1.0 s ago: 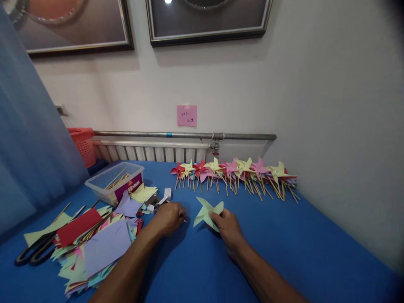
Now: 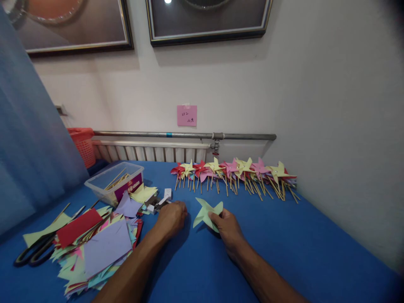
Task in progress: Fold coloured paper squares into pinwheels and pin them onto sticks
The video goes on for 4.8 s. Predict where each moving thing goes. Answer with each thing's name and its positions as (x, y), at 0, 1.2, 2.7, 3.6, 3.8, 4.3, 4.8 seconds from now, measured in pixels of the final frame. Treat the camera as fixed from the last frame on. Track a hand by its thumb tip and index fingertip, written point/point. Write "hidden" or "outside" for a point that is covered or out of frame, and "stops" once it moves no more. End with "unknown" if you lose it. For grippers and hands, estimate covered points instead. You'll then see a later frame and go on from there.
left hand: (184, 212)/(185, 215) (200, 213)/(202, 218) (199, 214)/(199, 218) (199, 204)/(196, 205) (205, 212)/(199, 214) (205, 215)/(200, 215) (205, 216)/(202, 217)

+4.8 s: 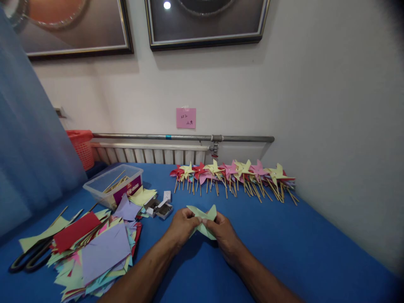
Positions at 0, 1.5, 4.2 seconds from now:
left hand: (205, 219)/(202, 220) (205, 213)/(205, 220) (117, 177)/(119, 165)

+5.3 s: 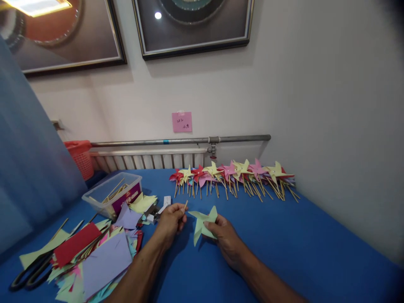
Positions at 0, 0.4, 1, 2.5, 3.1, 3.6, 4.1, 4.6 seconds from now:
left hand: (189, 208)/(188, 210) (201, 224)/(199, 230) (200, 224)/(199, 229) (199, 225)/(199, 230) (201, 224)/(200, 230) (199, 225)/(200, 231) stops

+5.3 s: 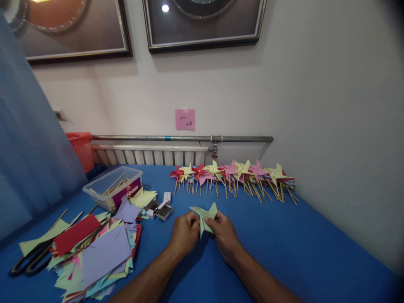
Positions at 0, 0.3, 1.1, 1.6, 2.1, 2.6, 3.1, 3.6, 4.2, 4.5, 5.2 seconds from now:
light green paper pinwheel: (205, 217) (204, 217) (204, 218) (204, 219) (206, 218) (209, 217) (195, 199) (194, 198) (192, 196) (193, 197) (200, 169)
thin wooden stick: hidden hidden hidden hidden hidden (200, 226) (194, 221) (195, 219) (196, 217) (197, 217) (205, 182)
left hand: (197, 221)/(198, 228) (197, 221)/(198, 228) (196, 222)/(198, 228) (197, 222)/(198, 228) (201, 222)/(202, 228) (202, 227)/(199, 230) (198, 213)/(193, 217) (198, 212)/(193, 217) (199, 214)/(194, 218) (201, 213)/(196, 220) (203, 227)/(205, 230)
right hand: (203, 216)/(203, 212) (203, 216)/(203, 213) (202, 216)/(203, 213) (202, 216)/(203, 214) (205, 214)/(205, 211) (207, 213)/(208, 210) (199, 220)/(201, 224) (196, 230)/(197, 235) (199, 229)/(199, 234) (200, 228)/(199, 232) (209, 187)/(205, 190)

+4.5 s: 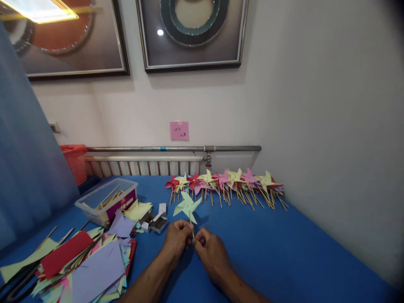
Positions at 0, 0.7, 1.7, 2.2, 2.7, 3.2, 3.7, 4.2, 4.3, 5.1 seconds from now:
light green paper pinwheel: (187, 207) (195, 179) stops
thin wooden stick: (192, 228) (200, 191) (197, 191) hidden hidden hidden hidden hidden hidden hidden
left hand: (196, 223)/(191, 231) (199, 238)/(200, 241) (199, 238)/(201, 241) (195, 233)/(196, 237) (191, 229)/(190, 233) (190, 232)/(188, 235) (189, 232)/(188, 233) (190, 230)/(191, 234) (190, 230)/(191, 234) (147, 271)/(152, 281)
right hand: (195, 239)/(195, 244) (203, 196)/(200, 200) (195, 195)/(195, 198) (195, 214)/(195, 222) (202, 230)/(202, 241) (200, 231)/(202, 244) (199, 231)/(201, 243) stops

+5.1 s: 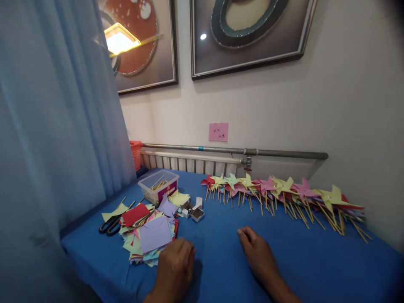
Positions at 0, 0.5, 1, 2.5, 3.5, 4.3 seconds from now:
pale yellow paper square: (179, 199) (179, 199) (181, 198) (232, 217) (238, 227) (238, 228)
left hand: (190, 246)/(192, 256) (172, 206)/(175, 207) (173, 199)/(174, 205) (236, 221)/(229, 227) (236, 221)/(230, 224) (233, 221)/(225, 221)
right hand: (238, 228)/(239, 240) (238, 228)/(241, 241) (237, 228)/(240, 240) (236, 235)/(233, 218) (244, 218)/(241, 220) (241, 221)/(232, 220)

